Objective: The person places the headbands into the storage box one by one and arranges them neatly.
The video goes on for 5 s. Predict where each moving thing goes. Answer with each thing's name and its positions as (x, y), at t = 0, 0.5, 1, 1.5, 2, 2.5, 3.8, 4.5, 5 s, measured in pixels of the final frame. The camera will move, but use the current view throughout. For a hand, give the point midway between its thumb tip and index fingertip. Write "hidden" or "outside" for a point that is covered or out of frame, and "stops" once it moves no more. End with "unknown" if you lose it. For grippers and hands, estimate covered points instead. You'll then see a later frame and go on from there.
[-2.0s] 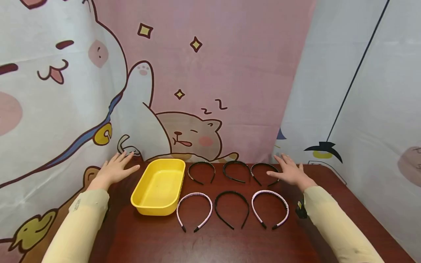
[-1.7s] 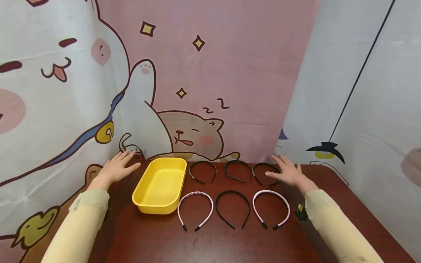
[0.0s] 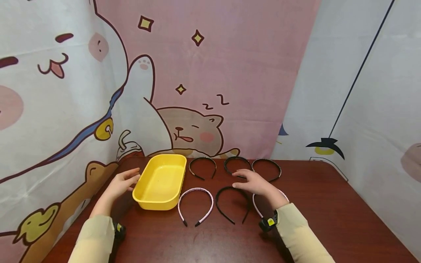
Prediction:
pink headband with black tips: (270, 205) (270, 205) (270, 205) (270, 205) (270, 205) (271, 203) (274, 199) (274, 190) (269, 187)
left hand: (143, 172) (144, 177) (143, 180) stops
right hand: (238, 180) (259, 179) (287, 183) (293, 193) (289, 197) (288, 198) (292, 191) (293, 181) (287, 178)

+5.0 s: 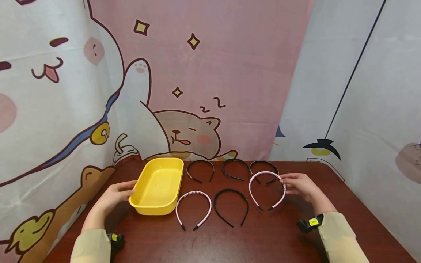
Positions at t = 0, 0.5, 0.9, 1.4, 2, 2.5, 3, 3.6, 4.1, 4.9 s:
pink headband with black tips: (267, 189) (261, 187) (257, 186) (252, 186) (245, 185) (239, 184) (231, 182) (222, 178) (211, 174) (196, 168)
right hand: (285, 179) (279, 178) (275, 176) (269, 175) (262, 174) (255, 173) (247, 170) (238, 166) (227, 163) (211, 157)

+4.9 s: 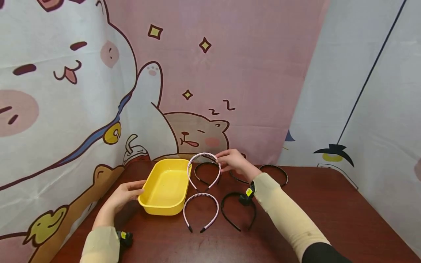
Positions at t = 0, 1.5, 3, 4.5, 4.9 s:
pink headband with black tips: (204, 170) (174, 169) (167, 184) (172, 190) (172, 190)
right hand: (220, 160) (191, 158) (180, 172) (198, 161) (219, 165)

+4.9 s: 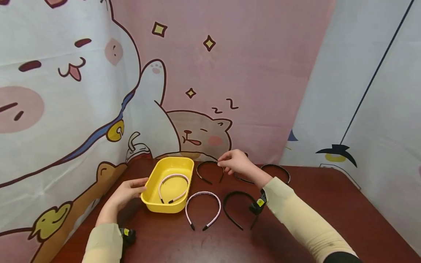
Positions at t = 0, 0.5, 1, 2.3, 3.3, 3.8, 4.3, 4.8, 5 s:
black toothed headband: (241, 210) (241, 210) (241, 210) (242, 209) (247, 211) (248, 207) (249, 201) (248, 196) (247, 195)
right hand: (222, 164) (245, 178) (256, 192) (257, 200) (259, 197) (260, 193) (263, 187) (262, 183) (262, 183)

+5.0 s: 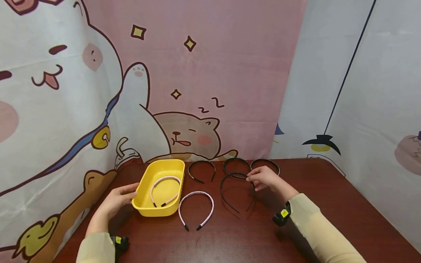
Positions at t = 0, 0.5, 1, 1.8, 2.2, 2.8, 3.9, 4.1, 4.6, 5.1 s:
black toothed headband: (237, 191) (235, 191) (232, 189) (228, 184) (227, 181) (217, 175) (197, 170) (194, 170) (186, 170) (180, 172)
right hand: (252, 178) (250, 178) (247, 176) (243, 171) (241, 166) (233, 161) (213, 158) (210, 157) (202, 157) (197, 159)

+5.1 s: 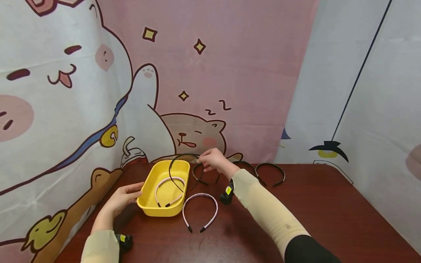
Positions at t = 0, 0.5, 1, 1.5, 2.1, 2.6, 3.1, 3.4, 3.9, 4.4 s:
black toothed headband: (185, 172) (177, 174) (170, 176) (166, 177) (166, 180) (166, 182) (169, 187) stops
right hand: (203, 160) (195, 163) (187, 166) (183, 169) (184, 173) (184, 174) (183, 175) (182, 173) (193, 174) (212, 184)

